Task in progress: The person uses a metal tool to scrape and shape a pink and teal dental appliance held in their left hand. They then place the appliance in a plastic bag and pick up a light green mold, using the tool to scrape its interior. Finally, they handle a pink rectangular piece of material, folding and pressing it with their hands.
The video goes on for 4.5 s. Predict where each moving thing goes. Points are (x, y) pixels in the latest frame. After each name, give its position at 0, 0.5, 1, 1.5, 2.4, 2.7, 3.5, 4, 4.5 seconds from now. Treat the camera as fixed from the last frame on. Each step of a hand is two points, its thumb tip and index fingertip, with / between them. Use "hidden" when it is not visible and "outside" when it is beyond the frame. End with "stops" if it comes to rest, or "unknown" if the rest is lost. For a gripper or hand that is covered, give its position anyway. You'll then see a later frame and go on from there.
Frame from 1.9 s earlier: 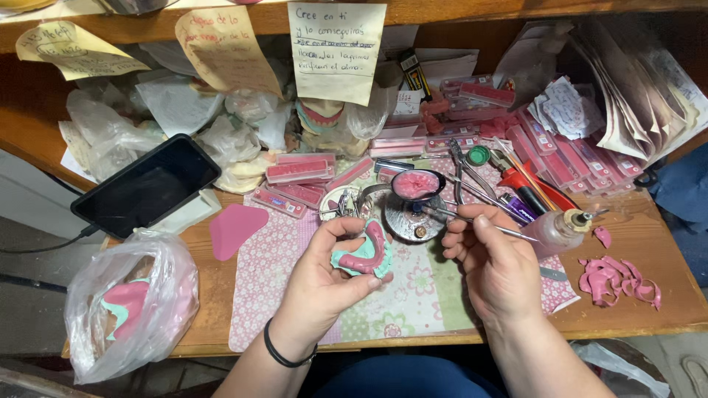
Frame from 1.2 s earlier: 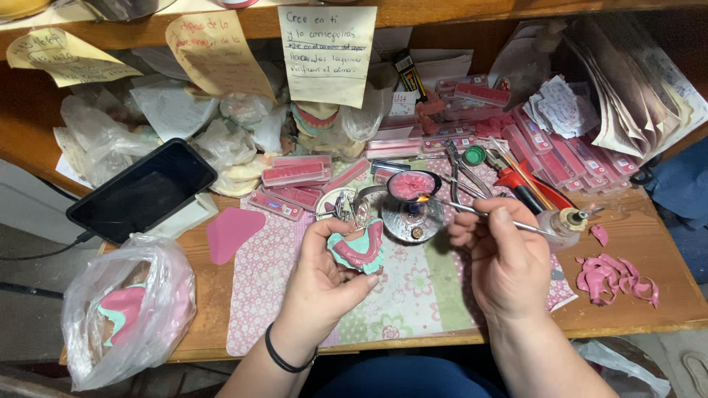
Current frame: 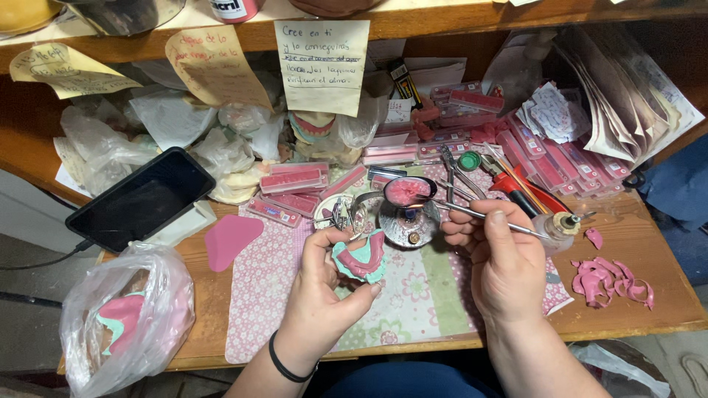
metal wax carving tool: (485, 218) (479, 220) (481, 223) (452, 260) (479, 217) (478, 218) (448, 263) (449, 272) (479, 223)
left hand: (376, 287)/(349, 242) (376, 289)/(350, 243) (374, 290)/(350, 241) (376, 292)/(355, 237) (373, 291)/(356, 231) (375, 291)/(358, 232) (371, 291)/(360, 231) (371, 289)/(357, 230) (371, 288)/(352, 232)
right hand: (496, 212)/(475, 207) (481, 214)/(466, 209) (490, 220)/(473, 213) (454, 260)/(441, 254) (486, 210)/(469, 208) (483, 212)/(467, 208) (448, 266)/(433, 260) (450, 274)/(435, 271) (484, 219)/(467, 211)

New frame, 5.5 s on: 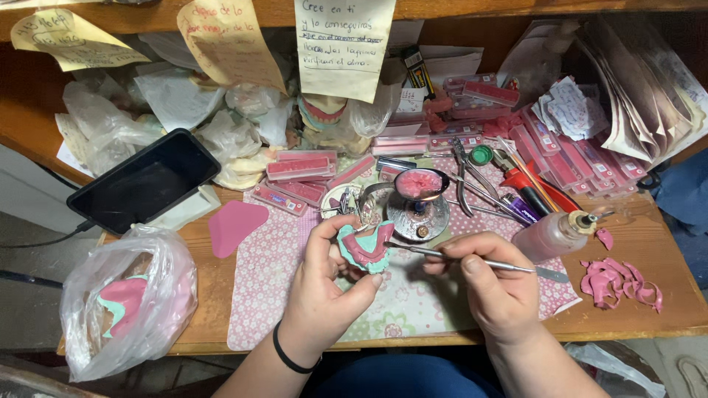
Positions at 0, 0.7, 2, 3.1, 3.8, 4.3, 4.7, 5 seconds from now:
pink and teal dental appliance: (366, 247) (366, 247) (365, 259) (361, 262) (360, 261) stops
metal wax carving tool: (460, 258) (465, 255) (459, 273) (452, 274) (436, 280) (440, 282) (442, 281) (476, 266)
left hand: (377, 281)/(353, 222) (377, 280)/(354, 224) (360, 257)/(357, 239) (365, 260)/(357, 245) (366, 259)/(355, 246) (368, 262)/(355, 244) (366, 263)/(352, 242) (363, 258)/(352, 241)
right hand: (468, 259)/(450, 253) (472, 261)/(456, 250) (463, 278)/(450, 270) (452, 282)/(439, 270) (437, 289)/(424, 280) (443, 289)/(430, 285) (446, 289)/(433, 284) (477, 269)/(460, 259)

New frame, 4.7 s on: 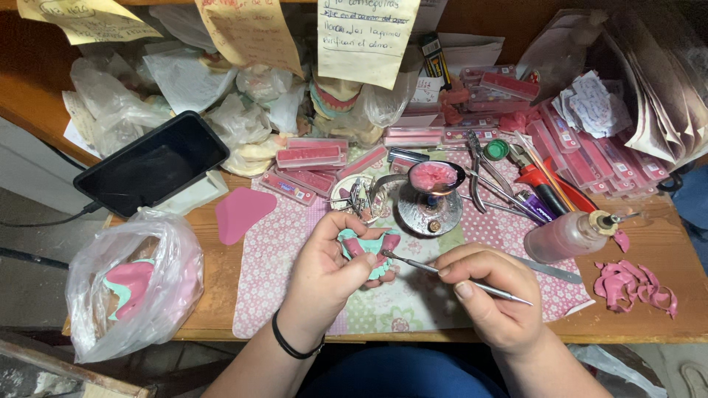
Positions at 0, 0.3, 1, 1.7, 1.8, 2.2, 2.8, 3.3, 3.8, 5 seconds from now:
pink and teal dental appliance: (370, 251) (370, 249) (377, 238) (377, 239) (377, 239) (378, 239) (377, 238) (377, 238) (372, 239) (370, 240)
metal wax carving tool: (457, 277) (493, 264) (508, 210) (465, 265) (472, 264) (522, 220) (493, 253) (462, 269) (465, 271) (458, 272)
left hand: (377, 256)/(363, 234) (374, 251)/(363, 233) (391, 275)/(372, 222) (393, 275)/(377, 225) (393, 274)/(376, 224) (393, 273)/(376, 216) (378, 270)/(383, 211) (379, 268)/(382, 213) (379, 269)/(376, 210) (389, 270)/(374, 207)
right hand: (461, 286)/(447, 281) (494, 267)/(475, 256) (520, 202)/(499, 198) (476, 270)/(453, 264) (481, 267)/(460, 260) (530, 213)/(502, 205) (488, 256)/(464, 244) (466, 276)/(446, 264) (470, 279)/(452, 268) (465, 281)/(445, 270)

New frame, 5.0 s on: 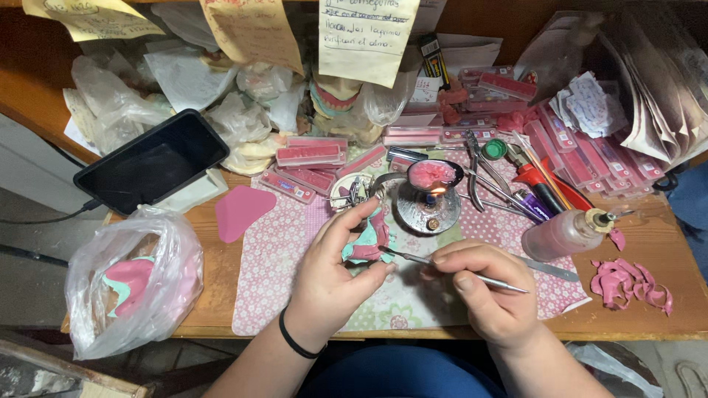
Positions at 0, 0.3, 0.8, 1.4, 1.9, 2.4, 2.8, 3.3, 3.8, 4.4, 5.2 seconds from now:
metal wax carving tool: (455, 269) (461, 269) (513, 212) (496, 252) (461, 266) (514, 237) (507, 210) (456, 273) (454, 273) (457, 273) (447, 285)
left hand: (387, 267)/(373, 204) (388, 267)/(372, 204) (391, 267)/(373, 206) (381, 264)/(374, 202) (386, 265)/(370, 200) (385, 266)/(369, 198) (378, 265)/(366, 195) (375, 266)/(378, 201) stops
right hand: (462, 277)/(442, 266) (467, 277)/(447, 266) (527, 205)/(502, 199) (496, 253)/(472, 240) (469, 273)/(450, 262) (515, 237)/(496, 223) (517, 203)/(493, 198) (468, 285)/(445, 270) (463, 282)/(442, 270) (460, 278)/(441, 267) (456, 294)/(435, 281)

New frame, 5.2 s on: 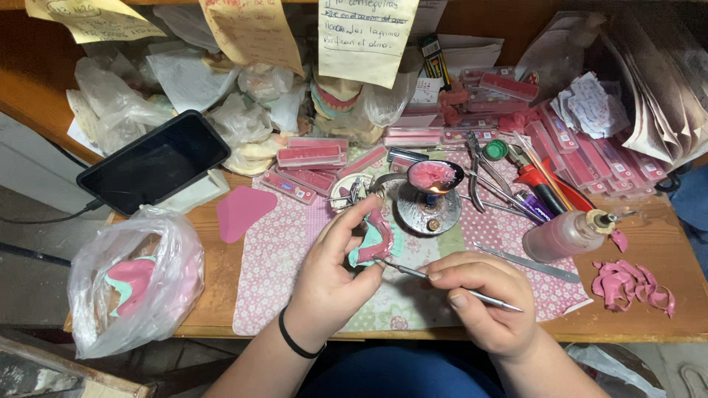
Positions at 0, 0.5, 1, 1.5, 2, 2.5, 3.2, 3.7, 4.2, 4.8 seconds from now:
metal wax carving tool: (448, 284) (511, 213) (489, 251) (448, 268) (454, 269) (455, 272) (461, 272) (464, 264) (463, 264) (477, 262)
left hand: (372, 267)/(377, 200) (376, 259)/(367, 201) (386, 265)/(376, 202) (386, 268)/(378, 204) (384, 267)/(377, 207) (379, 265)/(381, 212) (377, 265)/(379, 211) (392, 273)/(377, 209) stops
right hand: (457, 294)/(435, 281) (526, 208)/(500, 203) (492, 256)/(467, 239) (459, 275)/(436, 264) (467, 276)/(446, 267) (466, 277)/(448, 268) (473, 278)/(453, 267) (473, 271)/(450, 259) (471, 269)/(450, 258) (484, 265)/(464, 255)

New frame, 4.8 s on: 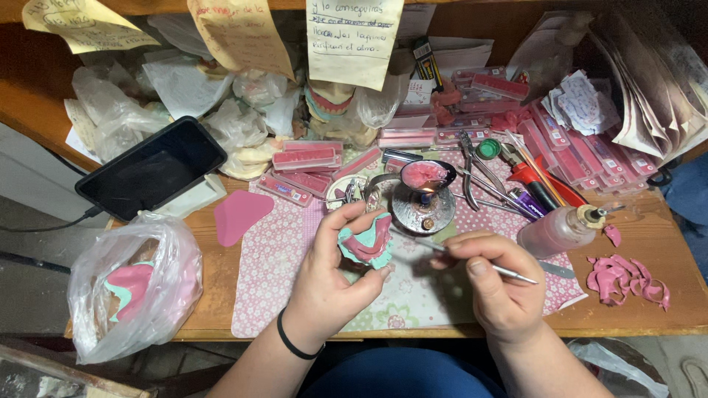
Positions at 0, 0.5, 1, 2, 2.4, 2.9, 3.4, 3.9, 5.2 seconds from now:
pink and teal dental appliance: (365, 241) (364, 238) (365, 242) (364, 239) (364, 239) (362, 236) (400, 257) (389, 251) (366, 248)
metal wax carving tool: (468, 259) (501, 210) (459, 253) (457, 267) (460, 273) (533, 234) (490, 222) (549, 275) (505, 261)
left hand: (385, 271)/(362, 208) (374, 272)/(359, 213) (374, 275)/(360, 211) (375, 273)/(359, 210) (377, 272)/(357, 209) (377, 267)/(356, 207) (400, 292)/(404, 231) (391, 286)/(391, 224) (382, 278)/(363, 223)
right hand: (474, 261)/(455, 252) (509, 203)/(491, 199) (473, 262)/(450, 252) (468, 277)/(451, 267) (466, 283)/(447, 270) (522, 217)/(503, 227) (496, 195)/(492, 213) (547, 270)/(517, 266) (450, 296)/(456, 289)

